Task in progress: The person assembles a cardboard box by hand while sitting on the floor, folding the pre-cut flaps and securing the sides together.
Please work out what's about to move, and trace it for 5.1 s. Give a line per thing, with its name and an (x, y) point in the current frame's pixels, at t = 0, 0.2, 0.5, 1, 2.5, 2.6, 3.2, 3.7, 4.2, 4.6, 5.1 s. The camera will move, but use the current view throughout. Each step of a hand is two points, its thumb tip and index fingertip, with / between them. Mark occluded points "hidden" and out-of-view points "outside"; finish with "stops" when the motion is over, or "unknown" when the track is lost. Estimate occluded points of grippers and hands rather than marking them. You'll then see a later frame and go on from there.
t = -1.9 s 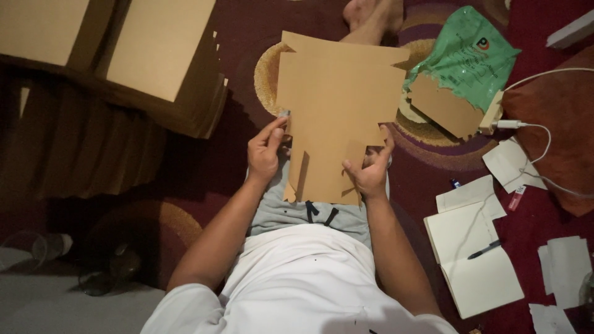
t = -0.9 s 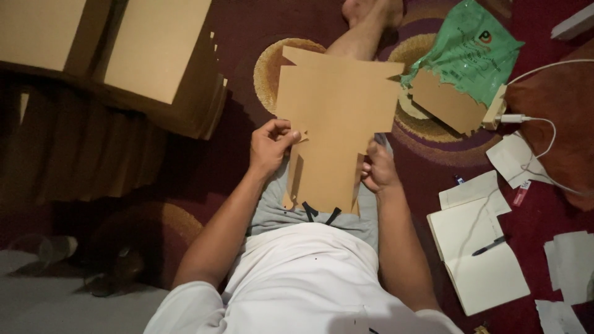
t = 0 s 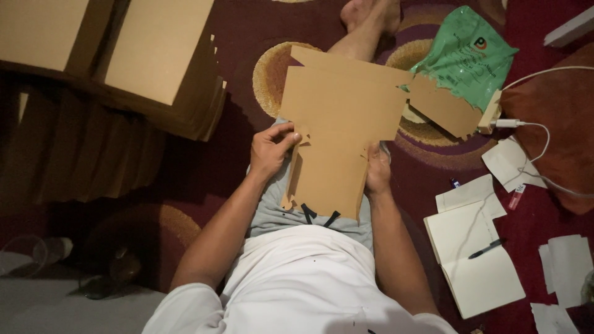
brown pre-cut cardboard box blank: (337, 128) (337, 129) (337, 130) (340, 130) (338, 139) (336, 140) (335, 142) (335, 143) (334, 139) (335, 140) (331, 143)
left hand: (299, 135)/(294, 126) (298, 135)/(293, 125) (289, 127)/(282, 112) (293, 114)/(287, 100) (310, 103)/(309, 114) (310, 104)/(311, 111) (307, 104)/(311, 104) (304, 105)/(306, 112) (302, 102)/(306, 109) (304, 103)/(306, 112) (303, 109)/(301, 96)
right hand: (378, 138)/(358, 140) (375, 143)/(358, 144) (377, 142)/(360, 147) (369, 142)/(372, 156) (366, 144)/(366, 131) (364, 145)/(365, 132) (366, 144)/(366, 135) (361, 146)/(364, 138) (367, 147)/(368, 134) (367, 148)/(371, 133) (357, 148)/(380, 125)

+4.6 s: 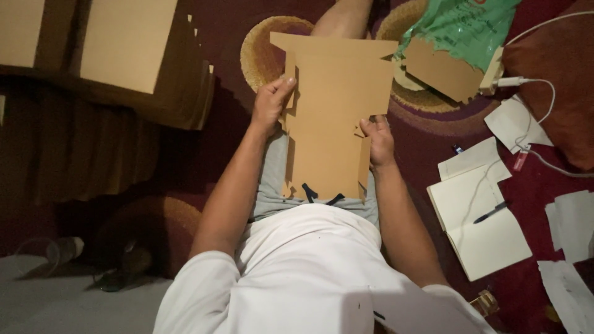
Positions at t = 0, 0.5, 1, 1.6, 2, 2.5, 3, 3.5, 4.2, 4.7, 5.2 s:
brown pre-cut cardboard box blank: (331, 115) (328, 119) (327, 120) (327, 122) (328, 122) (329, 121) (333, 118) (335, 106) (339, 109) stops
left hand: (295, 79)/(298, 88) (295, 86)/(292, 72) (298, 86)/(297, 73) (298, 89)/(299, 77) (300, 88)/(299, 75) (297, 89)/(295, 75) (299, 85)/(293, 69) (286, 38)/(285, 20) (283, 37)/(288, 12) (274, 32)/(290, 23) (288, 37)/(296, 21)
right hand: (365, 121)/(368, 105) (354, 122)/(376, 95) (368, 113)/(370, 99) (356, 108)/(364, 82) (363, 108)/(372, 81) (382, 99)/(380, 79) (393, 98)/(379, 88) (398, 70)/(413, 41) (410, 76)/(410, 48) (419, 83)/(445, 52) (420, 82)/(433, 57)

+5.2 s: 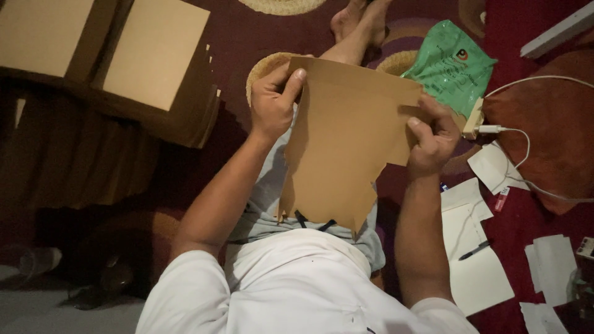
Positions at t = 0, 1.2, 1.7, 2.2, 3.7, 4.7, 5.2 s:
brown pre-cut cardboard box blank: (343, 139) (348, 145) (344, 152) (349, 145) (323, 144) (322, 106) (322, 117)
left hand: (301, 72)/(308, 59) (305, 80)/(320, 76) (335, 106)/(299, 114) (327, 82)/(331, 92) (277, 179)/(265, 158) (268, 149)/(270, 132) (294, 151)/(280, 136)
right hand: (413, 121)/(424, 101) (437, 113)/(440, 114) (430, 129)/(433, 126) (430, 115)/(438, 118) (366, 203)/(379, 182) (363, 167)/(374, 153) (356, 165)/(364, 148)

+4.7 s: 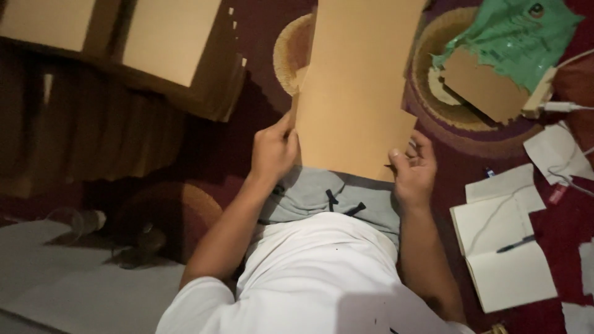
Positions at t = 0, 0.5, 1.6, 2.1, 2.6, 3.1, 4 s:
brown pre-cut cardboard box blank: (355, 83) (353, 96) (384, 103) (365, 107) (373, 103) (404, 88) (436, 80)
left hand: (292, 131)/(295, 112) (320, 133)/(306, 116) (316, 131)/(316, 125) (313, 126)/(306, 134) (313, 121)/(306, 128) (314, 116)/(309, 112) (318, 133)/(319, 127)
right hand: (395, 153)/(410, 138) (388, 150)/(398, 132) (366, 150)/(365, 152) (390, 150)/(364, 160) (358, 167)/(361, 158) (368, 164)/(374, 151) (385, 150)/(394, 139)

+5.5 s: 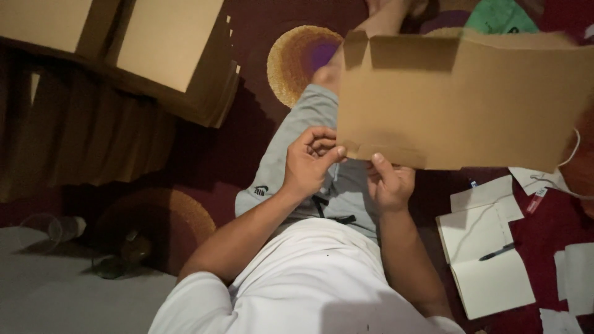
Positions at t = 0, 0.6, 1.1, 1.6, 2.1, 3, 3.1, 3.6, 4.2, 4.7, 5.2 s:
brown pre-cut cardboard box blank: (459, 100) (376, 115) (321, 123) (328, 123) (324, 108) (308, 100) (307, 97) (309, 98) (311, 105) (327, 122) (321, 129)
left hand: (342, 149)/(334, 135) (319, 147)/(323, 139) (288, 173)/(285, 164) (288, 183)/(290, 168) (292, 182)/(286, 178) (288, 163)/(283, 159) (289, 164)/(293, 155) (283, 170)/(290, 164) (277, 177)/(283, 169) (274, 178)/(291, 157) (280, 164)/(290, 148)
right hand: (374, 146)/(375, 144) (381, 171)/(383, 148) (371, 170)/(379, 142) (365, 190)/(356, 176) (348, 184)/(348, 178) (333, 157)/(340, 151) (332, 158)/(340, 151) (329, 166)/(325, 162) (346, 166)/(346, 163) (371, 185)/(368, 145) (366, 165)/(360, 152)

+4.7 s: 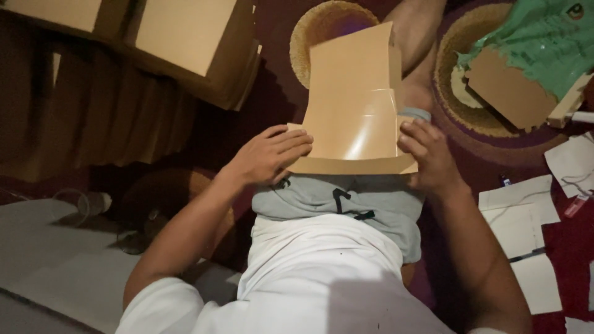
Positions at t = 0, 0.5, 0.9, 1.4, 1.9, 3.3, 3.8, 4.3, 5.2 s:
brown pre-cut cardboard box blank: (353, 109) (346, 116) (346, 119) (344, 115) (348, 121) (345, 144) (343, 141) (342, 146) (336, 156)
left hand: (294, 166)/(312, 146) (300, 152)/(312, 135) (300, 155)/(298, 146) (306, 143)/(283, 124) (309, 160)/(308, 146) (308, 173)/(309, 165) (301, 178)/(305, 164) (287, 114)/(287, 107) (316, 129)/(317, 119)
right hand: (396, 179)/(397, 137) (392, 158)/(386, 143) (393, 156)/(398, 161) (377, 148)/(403, 134) (402, 161)/(398, 156) (373, 177)/(379, 153) (371, 175)/(376, 160) (373, 174)/(378, 162) (400, 166)/(399, 154)

